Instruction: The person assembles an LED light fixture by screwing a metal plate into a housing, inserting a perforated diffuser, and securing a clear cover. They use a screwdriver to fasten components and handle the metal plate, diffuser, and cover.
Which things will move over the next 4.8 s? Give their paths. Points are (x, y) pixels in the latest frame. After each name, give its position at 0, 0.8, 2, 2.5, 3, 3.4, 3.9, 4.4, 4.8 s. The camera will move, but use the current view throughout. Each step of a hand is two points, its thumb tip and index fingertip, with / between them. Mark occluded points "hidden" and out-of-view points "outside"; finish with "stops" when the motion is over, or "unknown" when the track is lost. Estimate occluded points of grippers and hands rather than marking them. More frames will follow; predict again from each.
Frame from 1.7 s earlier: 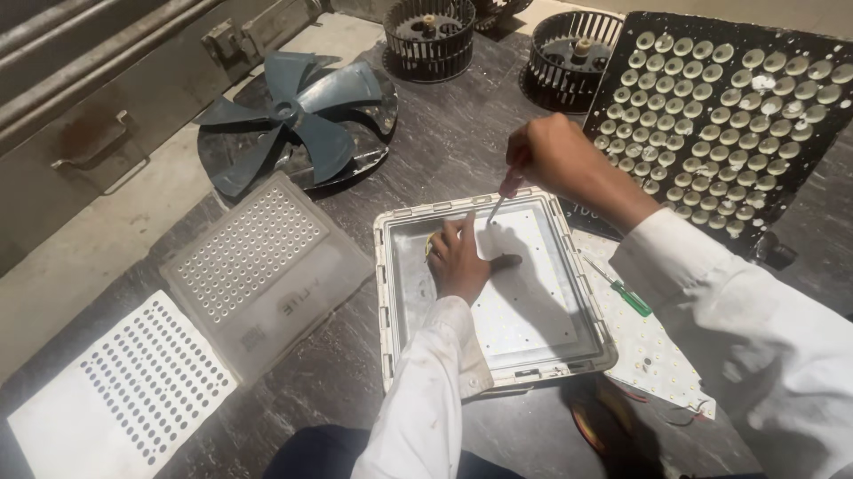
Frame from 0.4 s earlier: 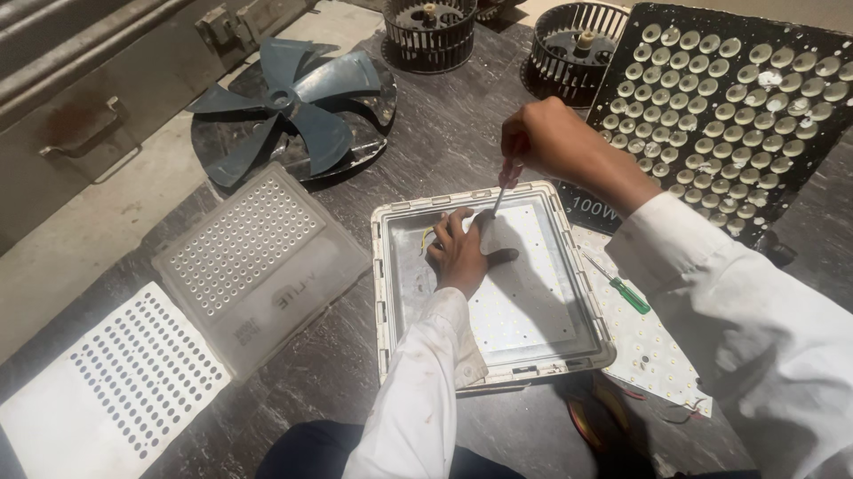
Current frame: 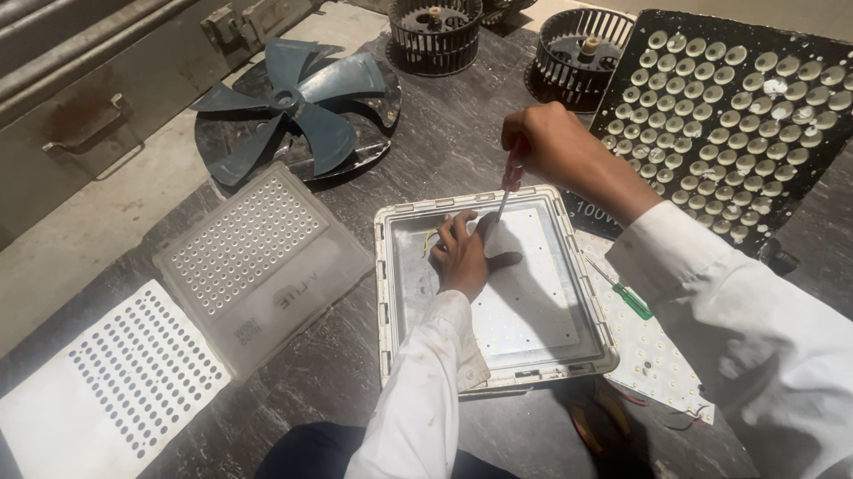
left hand: (522, 261)/(490, 222) (518, 259)/(485, 248) (518, 248)/(492, 211) (520, 253)/(479, 254) (519, 251)/(486, 214) (519, 252)/(487, 215) (518, 249)/(485, 210) (520, 248)/(470, 209) (525, 247)/(490, 203)
right hand: (519, 150)/(515, 153) (507, 151)/(530, 158) (522, 113)/(537, 134) (494, 122)/(509, 140) (510, 169)/(515, 148) (504, 149)/(525, 132) (508, 172)/(518, 155) (497, 166)/(498, 158) (506, 167)/(510, 127)

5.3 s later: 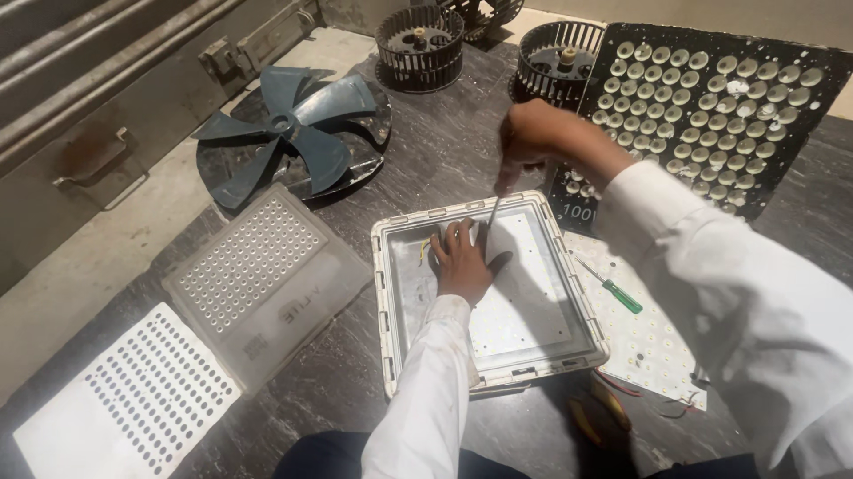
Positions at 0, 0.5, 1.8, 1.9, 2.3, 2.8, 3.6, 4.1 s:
red-handled screwdriver: (504, 182) (513, 184) (517, 185) (527, 174) (538, 195) (565, 217) (586, 255) (604, 287)
rectangular metal LED plate: (512, 283) (512, 283) (512, 283) (512, 283) (501, 283) (506, 283) (505, 286) (575, 216)
left hand: (513, 255)/(483, 224) (513, 251)/(484, 227) (484, 249)/(478, 229) (475, 249)/(478, 237) (450, 254)/(443, 249) (466, 248)/(441, 243) (472, 245)/(441, 258) (546, 227)/(531, 222)
right hand: (503, 190)/(516, 174) (515, 181)/(531, 167) (536, 163)/(529, 160) (539, 154)/(535, 154) (535, 197)/(558, 196) (602, 236)/(579, 230) (544, 267)/(554, 254) (592, 236)/(574, 216)

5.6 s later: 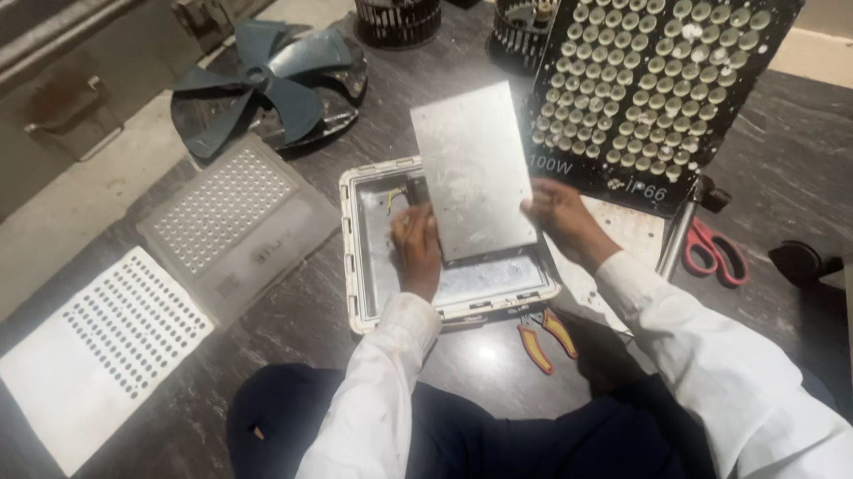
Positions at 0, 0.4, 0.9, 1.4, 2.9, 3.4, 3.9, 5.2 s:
rectangular metal LED plate: (473, 170) (533, 169) (516, 199) (517, 177) (572, 166) (597, 219) (639, 212) (641, 195)
left hand: (428, 220)/(427, 203) (418, 224)/(414, 208) stops
right hand: (520, 201)/(514, 184) (582, 172)/(583, 156) (563, 193)/(560, 180) (560, 172)/(560, 156) (623, 157)/(607, 146) (623, 241)/(638, 236) (561, 218)/(571, 188) (692, 175)/(721, 172)

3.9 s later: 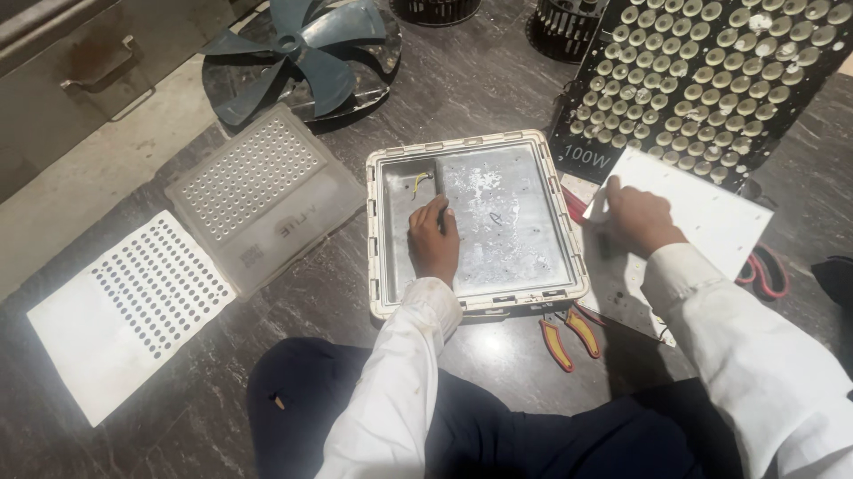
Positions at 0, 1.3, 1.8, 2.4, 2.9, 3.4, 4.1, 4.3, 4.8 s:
rectangular metal LED plate: (684, 217) (687, 198) (716, 118) (610, 145) (602, 125) (556, 131) (549, 131) (550, 133) (545, 117)
left hand: (448, 212)/(446, 200) (451, 216)/(449, 201) (452, 215)/(448, 199) (452, 207)/(453, 192) (461, 140)/(455, 128) (497, 154)/(472, 142) (445, 126)/(455, 112) (437, 115)/(461, 106) (444, 132)/(449, 114)
right hand: (598, 217)/(611, 186) (746, 182)/(779, 180) (839, 128)/(828, 133) (713, 115)/(706, 135) (704, 99)/(699, 109) (609, 140)/(632, 119) (636, 145)/(654, 127) (639, 136)/(671, 91) (654, 125)/(633, 144)

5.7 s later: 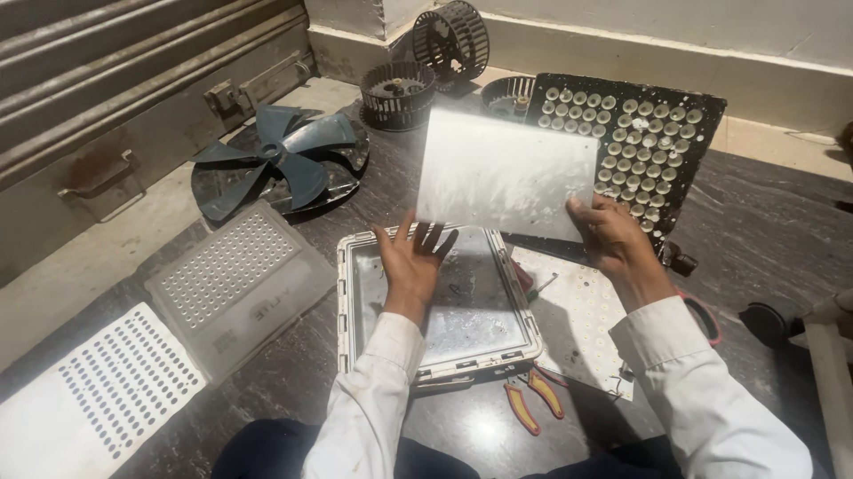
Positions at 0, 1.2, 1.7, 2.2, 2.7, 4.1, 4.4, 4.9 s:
rectangular metal LED plate: (507, 176) (500, 172) (446, 261) (473, 265) (499, 264) stops
left hand: (372, 224)/(414, 207) (416, 219)/(420, 211) (356, 258)/(390, 246) (402, 256)/(405, 248) (528, 300)/(509, 260) (502, 345)/(498, 332) (521, 368)/(505, 327) (529, 381)/(528, 293)
right hand: (571, 202)/(566, 200) (558, 195)/(555, 194) (516, 255)/(509, 247) (568, 316)/(596, 279) (579, 304)/(632, 276) (584, 303)/(631, 279) (590, 296)/(634, 278) (592, 288)/(626, 287)

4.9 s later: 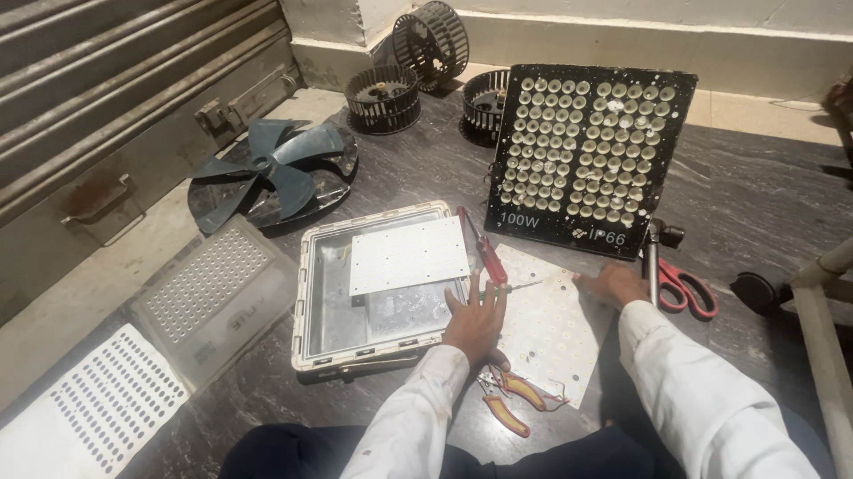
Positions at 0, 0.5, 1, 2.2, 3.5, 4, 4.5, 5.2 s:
square LED board with wires: (546, 319) (568, 249) (462, 194) (423, 205) (460, 218) (493, 222) (500, 213) (504, 211)
small green-handled screwdriver: (504, 290) (502, 273) (516, 307) stops
left hand: (506, 372)/(500, 285) (517, 339)/(495, 269) (381, 204)/(436, 186) (345, 234)/(380, 197) (346, 237)/(367, 225) (406, 257)/(409, 255) (420, 261)/(418, 263) (423, 261)/(421, 264)
right hand: (565, 275)/(601, 272) (611, 187)/(628, 181) (501, 227)/(518, 235) (539, 178)/(537, 187) (568, 205)/(567, 199) (594, 191)/(592, 186) (587, 165)/(584, 162) (591, 160)/(591, 159)

